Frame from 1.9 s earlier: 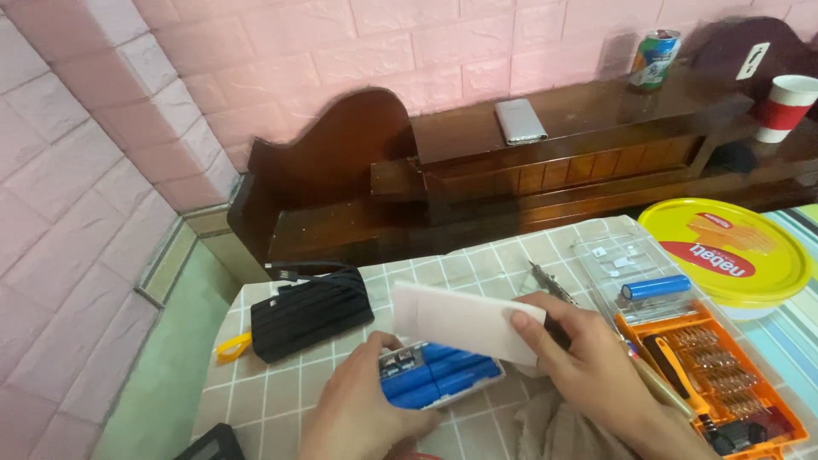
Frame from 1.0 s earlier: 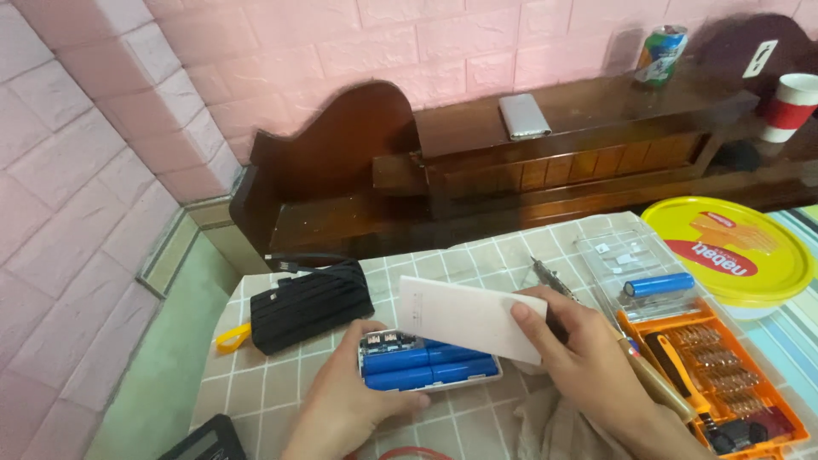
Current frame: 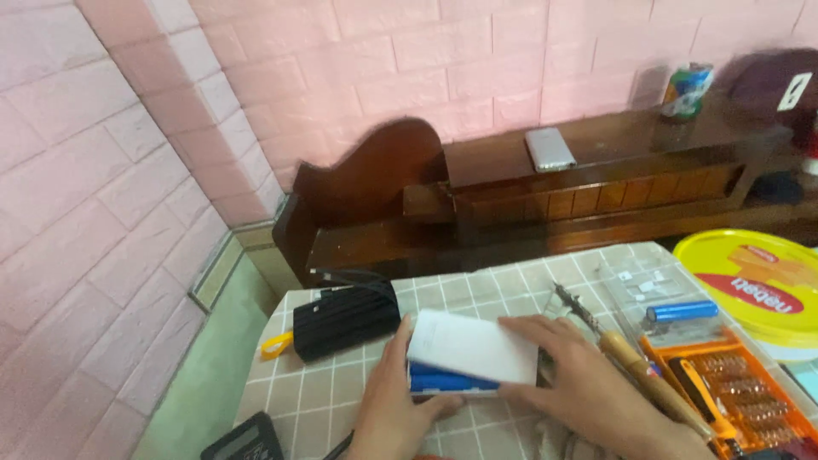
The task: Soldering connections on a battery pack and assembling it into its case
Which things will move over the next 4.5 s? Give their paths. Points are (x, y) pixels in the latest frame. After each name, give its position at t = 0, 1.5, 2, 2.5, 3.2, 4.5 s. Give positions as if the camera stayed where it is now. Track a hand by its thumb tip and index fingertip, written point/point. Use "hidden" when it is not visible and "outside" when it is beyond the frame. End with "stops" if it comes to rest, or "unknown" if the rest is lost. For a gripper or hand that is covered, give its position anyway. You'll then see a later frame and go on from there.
white plastic power bank cover: (473, 346) (475, 365) (477, 362) (474, 360) (468, 396) (472, 453)
power bank case with blue battery cells: (454, 381) (483, 407) (484, 406) (479, 403) (491, 381) (491, 381)
left hand: (460, 404)/(407, 320) (453, 401)/(416, 331) (445, 388)/(422, 329) (441, 381)/(418, 328) (406, 348)/(398, 316) (474, 380)/(471, 348)
right hand: (506, 391)/(501, 322) (517, 401)/(508, 333) (518, 402)/(510, 335) (518, 409)/(508, 337) (516, 424)/(489, 322) (525, 397)/(509, 391)

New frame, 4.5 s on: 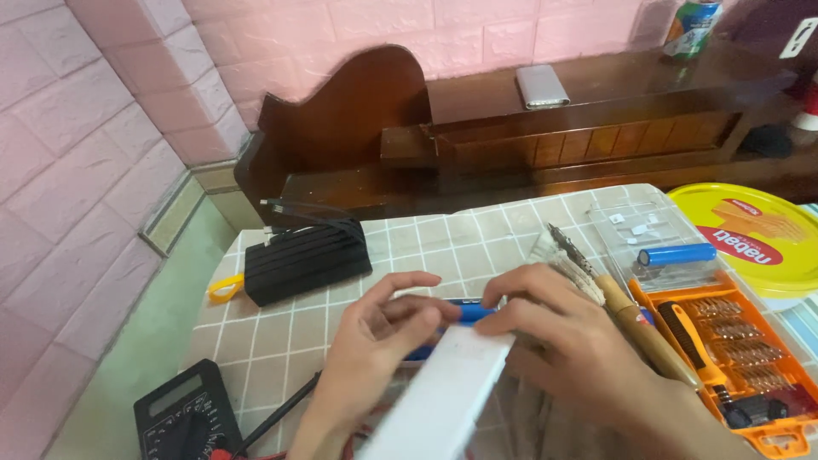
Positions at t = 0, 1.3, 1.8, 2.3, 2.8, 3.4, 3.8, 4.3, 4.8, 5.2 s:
white plastic power bank cover: (437, 399) (430, 322) (433, 328) (433, 328) (438, 326) (442, 329) (443, 290) hidden hidden hidden
power bank case with blue battery cells: (454, 316) (454, 316) (423, 368) (425, 369) (434, 368) (428, 370) (423, 309) (435, 313) (428, 301) (428, 322)
left hand: (443, 319)/(442, 287) (364, 294)/(380, 277) (369, 289)/(388, 303) (384, 296)/(387, 302) (431, 317)/(412, 301) (429, 317)/(411, 301) (404, 299)/(387, 272) (406, 291)/(386, 263) (395, 299)/(396, 253) (395, 291)/(410, 285)
right hand: (500, 338)/(482, 331) (468, 356)/(457, 299) (477, 366)/(462, 305) (481, 367)/(463, 308) (478, 360)/(461, 306) (476, 378)/(451, 308) (503, 278)/(479, 291) (483, 297)/(493, 299) (484, 294)/(505, 326) (464, 337)/(468, 325)

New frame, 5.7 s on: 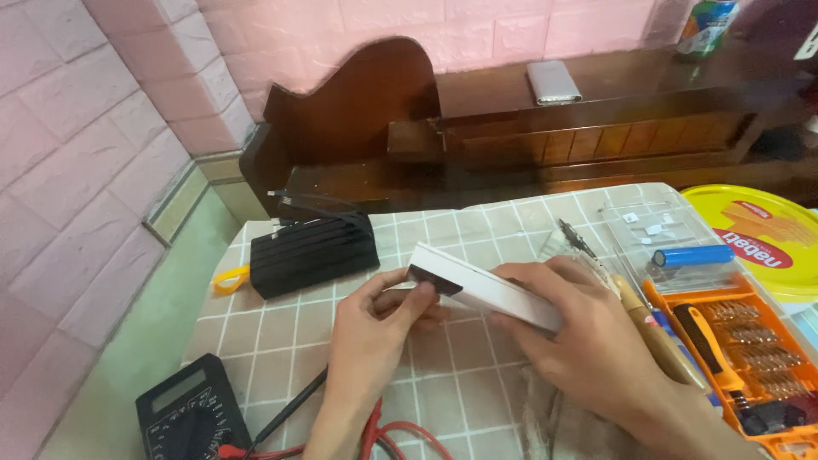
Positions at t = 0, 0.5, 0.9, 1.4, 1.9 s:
white plastic power bank cover: (489, 284) (458, 308) (460, 293) (459, 311) (461, 341)
power bank case with blue battery cells: (483, 300) (452, 348) (447, 328) (444, 344) (450, 374)
left hand: (433, 282)/(421, 269) (406, 277)/(408, 256) (411, 283)/(413, 263) (425, 291)/(425, 280) (405, 291)/(400, 320)
right hand: (500, 319)/(492, 274) (474, 370)/(473, 273) (474, 368)/(483, 286) (471, 353)/(479, 294) (639, 276)/(599, 312)

